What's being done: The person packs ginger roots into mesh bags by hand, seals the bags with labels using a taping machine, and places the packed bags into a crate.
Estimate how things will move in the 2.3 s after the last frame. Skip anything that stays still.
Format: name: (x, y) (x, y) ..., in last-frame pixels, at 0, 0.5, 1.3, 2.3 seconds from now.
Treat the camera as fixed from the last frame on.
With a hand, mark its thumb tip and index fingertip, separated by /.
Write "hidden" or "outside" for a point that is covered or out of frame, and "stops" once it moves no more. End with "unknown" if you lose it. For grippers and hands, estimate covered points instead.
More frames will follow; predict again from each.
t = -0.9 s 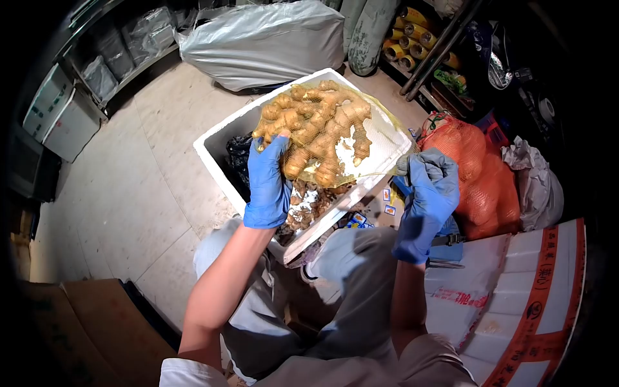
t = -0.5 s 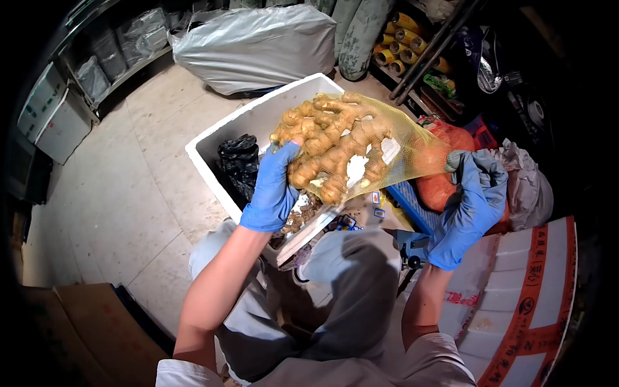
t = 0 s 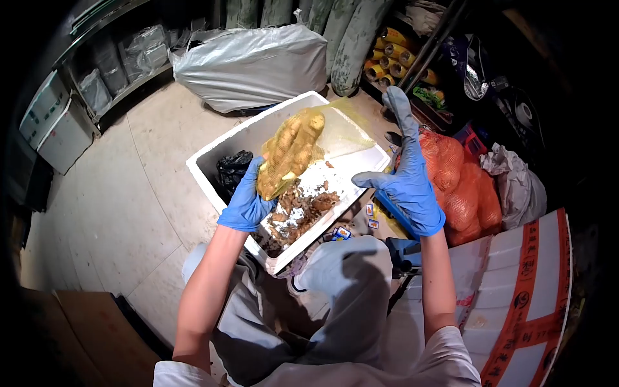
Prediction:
yellow mesh bag of ginger: (292, 152) (342, 148) (407, 146) (399, 178)
left hand: (260, 156)/(279, 153) (284, 169)/(294, 171) (373, 124)/(376, 123) (438, 153)/(427, 124)
right hand: (364, 160)/(396, 94) (381, 72)/(373, 73) (486, 77)/(472, 66) (428, 87)/(419, 89)

